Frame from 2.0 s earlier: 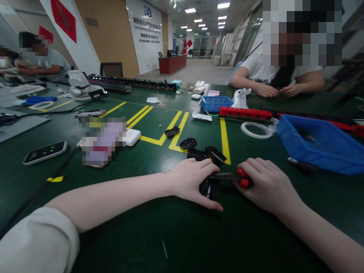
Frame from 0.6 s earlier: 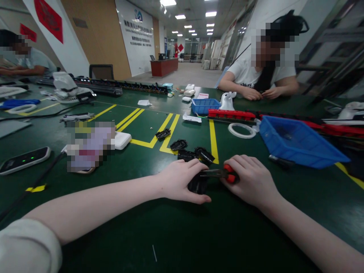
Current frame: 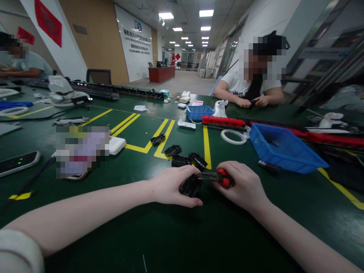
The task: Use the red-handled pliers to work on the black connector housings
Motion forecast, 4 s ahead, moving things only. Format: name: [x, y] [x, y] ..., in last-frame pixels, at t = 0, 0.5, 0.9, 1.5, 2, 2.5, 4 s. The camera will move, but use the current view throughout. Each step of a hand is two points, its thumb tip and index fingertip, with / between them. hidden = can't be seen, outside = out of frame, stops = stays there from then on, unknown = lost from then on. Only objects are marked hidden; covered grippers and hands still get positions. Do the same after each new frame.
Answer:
left hand: [202, 204]/[202, 179] [200, 208]/[200, 180] [200, 207]/[195, 182] [201, 206]/[194, 181] [200, 202]/[195, 176] [199, 204]/[196, 177] [195, 208]/[207, 173]
right hand: [214, 179]/[218, 172] [216, 178]/[218, 172] [217, 176]/[218, 169] [220, 173]/[222, 173] [220, 176]/[222, 176] [218, 180]/[221, 180] [214, 183]/[215, 176]

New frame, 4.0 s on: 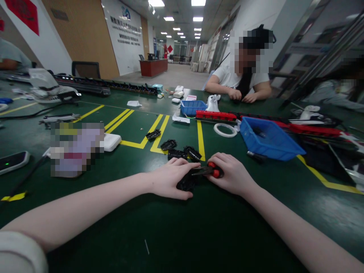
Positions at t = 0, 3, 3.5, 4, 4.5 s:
red-handled pliers: [214, 169] [221, 172] [221, 172] [221, 172] [225, 175]

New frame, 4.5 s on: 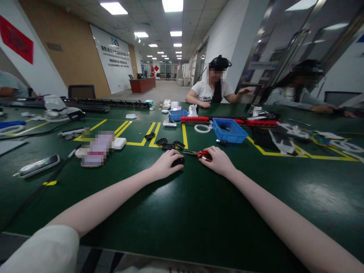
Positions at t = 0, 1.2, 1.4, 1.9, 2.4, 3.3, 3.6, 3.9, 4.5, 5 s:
red-handled pliers: [201, 154] [201, 162] [201, 162] [202, 161] [202, 162] stops
right hand: [200, 159]/[203, 153] [202, 167]/[202, 159] [203, 167]/[203, 159] [203, 166]/[203, 158] [204, 168]/[203, 160] stops

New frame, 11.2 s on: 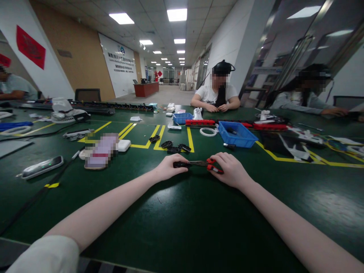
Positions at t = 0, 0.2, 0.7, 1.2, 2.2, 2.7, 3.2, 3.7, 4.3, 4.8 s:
right hand: [212, 169]/[211, 160] [214, 168]/[210, 160] [211, 170]/[209, 163] [213, 170]/[210, 163] [212, 170]/[210, 162] [213, 170]/[210, 164] [212, 171]/[210, 164] [211, 172]/[210, 167] stops

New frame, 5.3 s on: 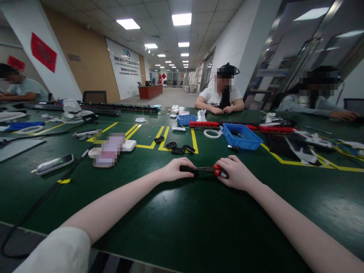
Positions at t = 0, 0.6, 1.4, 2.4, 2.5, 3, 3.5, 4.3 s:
right hand: [219, 174]/[215, 168] [218, 175]/[216, 170] [218, 173]/[215, 166] [216, 175]/[213, 169] [217, 174]/[213, 168] [217, 173]/[214, 167] [215, 173]/[212, 167] [212, 174]/[208, 162]

